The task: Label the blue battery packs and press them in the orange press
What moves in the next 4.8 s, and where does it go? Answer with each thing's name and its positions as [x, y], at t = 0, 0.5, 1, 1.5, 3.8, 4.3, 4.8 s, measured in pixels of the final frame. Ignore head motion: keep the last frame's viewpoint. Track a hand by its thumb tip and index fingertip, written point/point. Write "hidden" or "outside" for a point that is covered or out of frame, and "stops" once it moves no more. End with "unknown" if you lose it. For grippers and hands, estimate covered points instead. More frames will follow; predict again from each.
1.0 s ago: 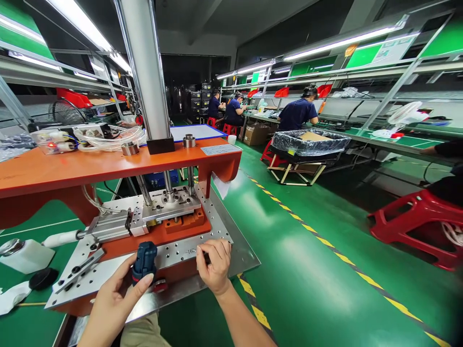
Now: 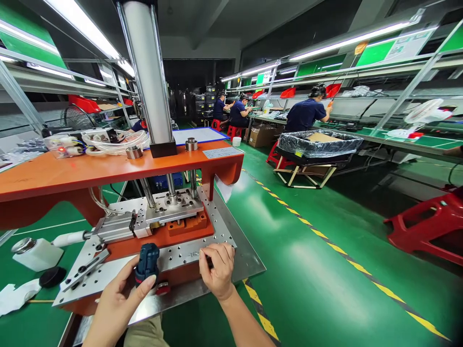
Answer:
left hand: [153, 272]/[146, 258] [153, 273]/[146, 258] [153, 272]/[147, 257] [156, 269]/[153, 249] unknown
right hand: [205, 251]/[202, 254] [205, 251]/[202, 254] [204, 252]/[202, 255] [189, 216]/[188, 210] unknown

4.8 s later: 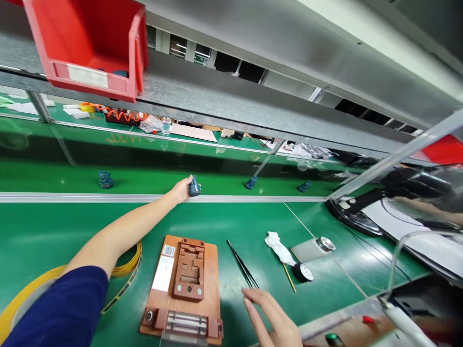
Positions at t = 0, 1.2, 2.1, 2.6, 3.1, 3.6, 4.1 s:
blue battery pack: [194, 187] [197, 272] [191, 264] stops
yellow label roll with coiled strip: [54, 289] [54, 289] [54, 289] [54, 289] [74, 291] [78, 282] [81, 282]
clear hinged jig lid: [182, 341] hidden outside [196, 286] [188, 286] stops
left hand: [196, 176]/[199, 181] [160, 338]/[181, 316] outside [177, 301]/[187, 273] [88, 315]/[91, 289] [119, 262]/[128, 247] [153, 218]/[146, 219]
right hand: [245, 296]/[239, 288] [233, 270]/[229, 260] [195, 258]/[195, 261] [234, 266]/[239, 268] [245, 282]/[247, 275] [250, 284]/[249, 280] [255, 284]/[254, 281]

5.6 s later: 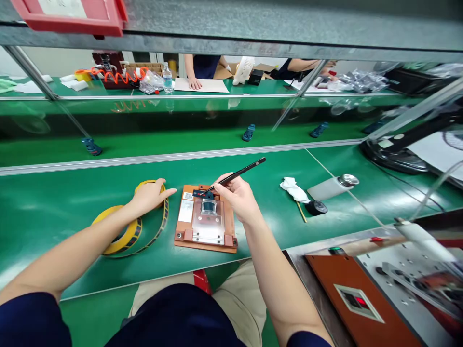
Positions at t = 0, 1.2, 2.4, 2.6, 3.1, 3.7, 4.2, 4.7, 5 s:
blue battery pack: [208, 202] [208, 202] [208, 202] [208, 202] [208, 202] [208, 203] [211, 198] [242, 211] [238, 212]
black tweezers: [237, 173] [238, 182] [266, 199] [265, 206] [268, 215] stops
clear hinged jig lid: [208, 220] [208, 220] [211, 218] [213, 269] [208, 267] [208, 265] [205, 268] stops
left hand: [175, 188]/[166, 182] [206, 250]/[212, 232] [214, 228]/[213, 201] [208, 278]/[215, 286] [205, 280]/[218, 275] [204, 280]/[216, 276] [203, 214]/[202, 195] [243, 201]/[239, 187] [242, 198]/[236, 187]
right hand: [214, 184]/[217, 183] [222, 192]/[224, 192] [263, 209]/[262, 202] [264, 215]/[268, 206] [218, 215]/[208, 210] [217, 205]/[207, 201] [208, 215]/[217, 199] [245, 215]/[240, 216] [249, 207]/[236, 215]

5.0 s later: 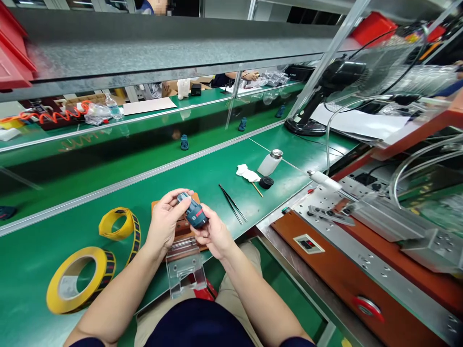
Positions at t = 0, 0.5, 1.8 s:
blue battery pack: [192, 211] [180, 215] [257, 215]
left hand: [190, 198]/[188, 190] [184, 197]/[181, 206] [259, 221]/[253, 203]
right hand: [199, 203]/[194, 214] [188, 215]/[182, 216] [255, 232]/[264, 211]

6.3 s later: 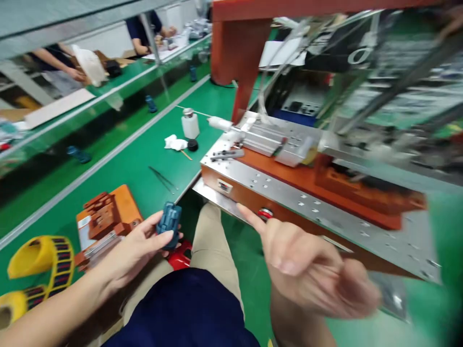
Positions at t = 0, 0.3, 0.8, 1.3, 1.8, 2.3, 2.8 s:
blue battery pack: hidden hidden [393, 176] [393, 176] [393, 176] [407, 165] outside
blue battery pack: [169, 225] [187, 221] [202, 226] [211, 227] [269, 205] [356, 173] [391, 174]
left hand: [178, 230]/[179, 215] [199, 230]/[197, 213] [213, 239]/[205, 215] [220, 241]/[211, 217] [291, 225]/[268, 192] [369, 193]/[362, 159] [396, 178]/[401, 158]
right hand: [372, 264]/[308, 274] [397, 276]/[333, 287] [285, 263]/[293, 254] [269, 257]/[264, 257] [361, 256]/[344, 254] [382, 174]/[391, 161] outside

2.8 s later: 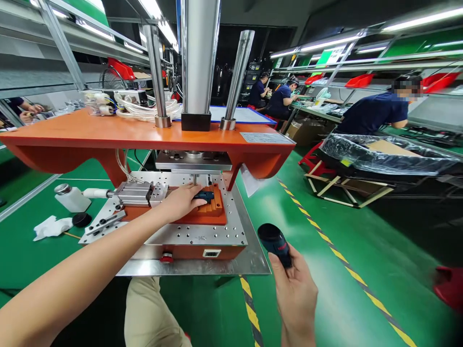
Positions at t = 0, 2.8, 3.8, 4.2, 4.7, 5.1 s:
black tweezers: [25, 292] [25, 292] [25, 292] [23, 294] [21, 291] outside
right hand: [270, 249]/[277, 238] outside outside [14, 313]/[33, 286] [19, 305]/[38, 288] outside

